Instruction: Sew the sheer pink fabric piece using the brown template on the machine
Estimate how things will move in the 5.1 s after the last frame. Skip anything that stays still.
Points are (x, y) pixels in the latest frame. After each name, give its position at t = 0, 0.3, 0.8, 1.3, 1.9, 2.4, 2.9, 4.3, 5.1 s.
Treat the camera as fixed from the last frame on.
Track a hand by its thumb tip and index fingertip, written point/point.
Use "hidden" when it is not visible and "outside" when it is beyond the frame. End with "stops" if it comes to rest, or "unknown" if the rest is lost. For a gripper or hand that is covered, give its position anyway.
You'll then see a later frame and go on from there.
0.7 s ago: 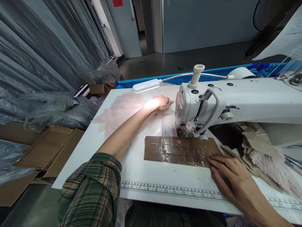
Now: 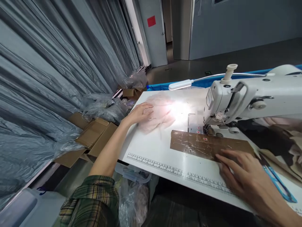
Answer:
sheer pink fabric piece: hidden (153, 121) (182, 134) (193, 144) (191, 137) (198, 142) (195, 139) (168, 137) (158, 125)
left hand: (153, 112)/(154, 109) (159, 117)/(159, 116) (180, 133)/(179, 136) (180, 135)/(187, 132) (197, 126)/(187, 134) (190, 139)/(185, 140) (193, 137)/(187, 141) (156, 118)/(159, 111) (159, 112)/(158, 110)
right hand: (223, 168)/(217, 157) (221, 169)/(214, 158) (224, 167)/(217, 159) (228, 166)/(218, 158) (200, 153)/(202, 133) (209, 135)/(206, 137) (198, 146)/(197, 144) (174, 149)/(171, 148) (182, 154)/(177, 150)

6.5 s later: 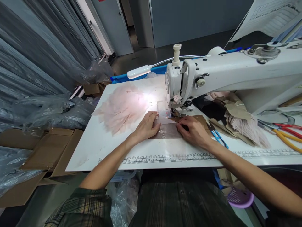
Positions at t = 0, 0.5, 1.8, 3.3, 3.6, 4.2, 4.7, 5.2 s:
left hand: (159, 125)/(160, 117) (158, 121)/(159, 122) (147, 124)/(149, 120) (167, 113)/(166, 114) (165, 107)/(166, 104) (168, 134)/(169, 133) (165, 125)/(168, 123) (164, 136)/(168, 136)
right hand: (179, 126)/(180, 129) (177, 125)/(183, 131) (183, 142)/(176, 138) (173, 126)/(174, 126) (174, 123)/(169, 122) (180, 123)/(171, 120) (174, 138)/(165, 132) (178, 126)/(169, 122)

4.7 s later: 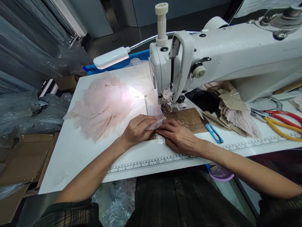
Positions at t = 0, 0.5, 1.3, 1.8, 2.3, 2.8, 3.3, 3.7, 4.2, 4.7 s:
left hand: (155, 126)/(159, 123) (156, 138)/(160, 137) (156, 137)/(158, 137) (159, 143)/(160, 143) (158, 142)/(159, 142) (158, 143)/(159, 142) (158, 143)/(161, 140) (160, 143)/(161, 140) (160, 141)/(161, 138) (161, 150)/(162, 137)
right hand: (167, 139)/(156, 133) (170, 125)/(160, 120) (169, 124)/(159, 119) (167, 125)/(159, 121) (170, 125)/(160, 122) (168, 124)/(160, 120) (173, 125)/(163, 123) (173, 125)/(162, 123) (174, 130)/(163, 129) (173, 130)/(162, 129)

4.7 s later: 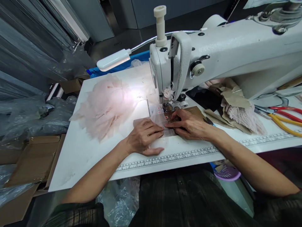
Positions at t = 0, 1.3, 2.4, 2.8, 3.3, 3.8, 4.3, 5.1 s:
left hand: (164, 149)/(165, 136) (163, 149)/(164, 127) (162, 138)/(162, 120) (164, 128)/(162, 116) (162, 120)/(162, 109) (161, 120)/(163, 108) (162, 121)/(164, 110) (161, 120)/(163, 114)
right hand: (175, 129)/(165, 128) (175, 125)/(164, 120) (175, 128)/(165, 127) (176, 128)/(164, 127) (173, 123)/(164, 121) stops

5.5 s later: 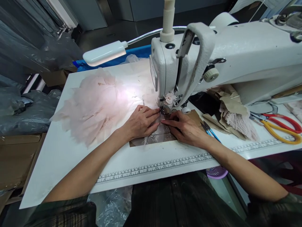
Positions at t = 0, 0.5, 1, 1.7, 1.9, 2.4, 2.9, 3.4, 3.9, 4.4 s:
sheer pink fabric piece: (158, 125) (155, 124) (157, 124) (158, 121) (157, 120) (160, 123) (159, 122) (159, 121) (156, 120) (155, 116)
left hand: (158, 124)/(160, 117) (158, 126)/(160, 117) (160, 122)/(160, 112) (158, 132)/(159, 132) (153, 120)/(154, 122) (161, 135)/(163, 133) (162, 135)/(163, 134) (162, 136)/(163, 135) (164, 144)/(164, 136) (163, 140)/(163, 132)
right hand: (170, 127)/(160, 123) (170, 128)/(160, 123) (170, 124)/(163, 116) (178, 133)/(168, 129) (169, 136)/(160, 128) (173, 143)/(163, 135) (172, 143)/(163, 136) (173, 123)/(164, 117) (172, 127)/(162, 124) (170, 125)/(163, 121)

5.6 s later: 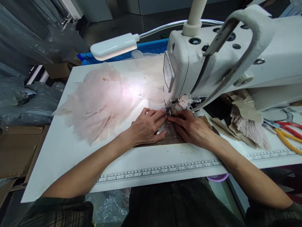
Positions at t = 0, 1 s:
left hand: (165, 132)/(166, 120) (166, 129)/(166, 113)
right hand: (177, 125)/(168, 119) (183, 116)/(181, 118)

